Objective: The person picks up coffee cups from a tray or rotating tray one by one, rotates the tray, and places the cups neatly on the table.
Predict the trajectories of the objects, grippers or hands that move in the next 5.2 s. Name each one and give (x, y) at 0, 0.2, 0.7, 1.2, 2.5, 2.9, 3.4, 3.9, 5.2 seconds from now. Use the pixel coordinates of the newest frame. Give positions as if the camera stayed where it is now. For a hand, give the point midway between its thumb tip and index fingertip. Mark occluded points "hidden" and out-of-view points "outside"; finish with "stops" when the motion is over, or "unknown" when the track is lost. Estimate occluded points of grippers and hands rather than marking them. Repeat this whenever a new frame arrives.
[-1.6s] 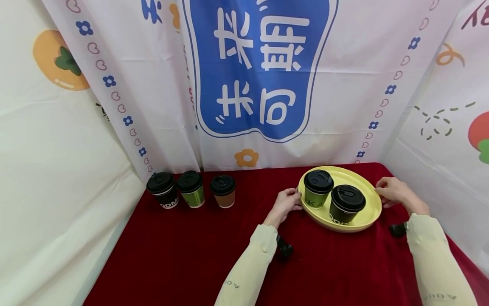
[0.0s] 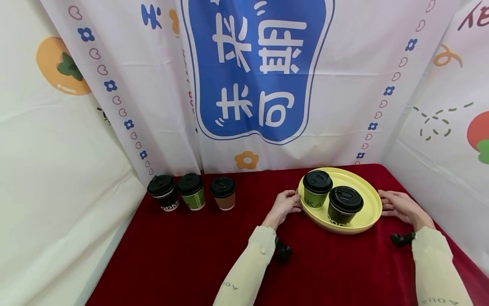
green paper coffee cup with black lid: (316, 189) (316, 189) (316, 189) (316, 189) (319, 190) (319, 190) (319, 190) (319, 189) (308, 182)
left hand: (291, 192) (288, 189) (285, 180) (288, 174) (318, 178) (323, 180) (322, 180) (321, 177) (305, 172)

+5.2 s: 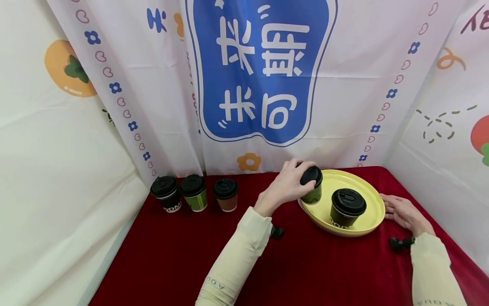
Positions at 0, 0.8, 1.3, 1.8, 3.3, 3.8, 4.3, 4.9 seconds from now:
green paper coffee cup with black lid: (310, 184) (284, 196) (262, 202) (243, 207) (182, 217) (160, 221) (157, 223) (154, 223)
left hand: (308, 173) (283, 185) (262, 192) (242, 196) (178, 201) (158, 205) (152, 206) (151, 198)

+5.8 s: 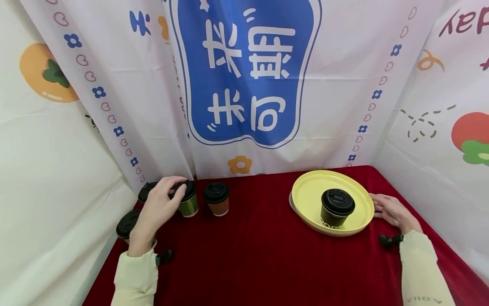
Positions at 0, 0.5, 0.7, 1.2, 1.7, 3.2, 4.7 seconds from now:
left hand: (180, 183) (213, 176) (224, 174) (252, 174) (267, 184) (285, 194) (286, 195)

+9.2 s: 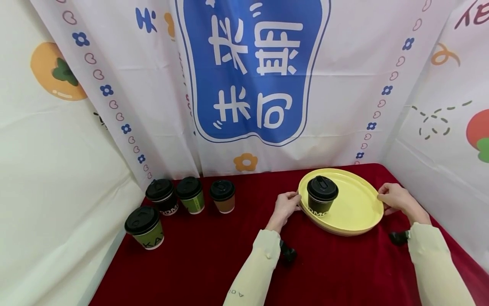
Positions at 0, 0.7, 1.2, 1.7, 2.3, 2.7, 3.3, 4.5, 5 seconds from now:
left hand: (292, 193) (293, 193) (293, 193) (293, 193) (293, 194) (290, 189) (292, 164) (325, 182) (323, 173)
right hand: (370, 198) (362, 184) (363, 188) (367, 194) stops

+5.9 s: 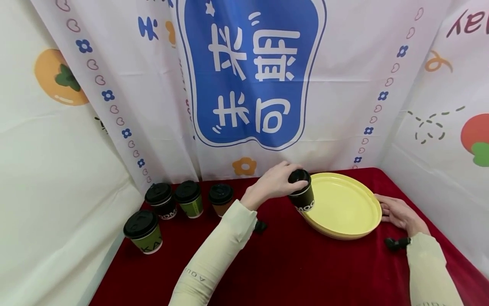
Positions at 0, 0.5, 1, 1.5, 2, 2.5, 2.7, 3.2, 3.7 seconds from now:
black paper coffee cup with white lettering: (301, 190) (273, 205) (255, 214) (225, 220) (199, 224) (183, 225) (180, 227) stops
left hand: (298, 177) (270, 191) (251, 200) (222, 205) (197, 210) (184, 211) (181, 212) (184, 205) unknown

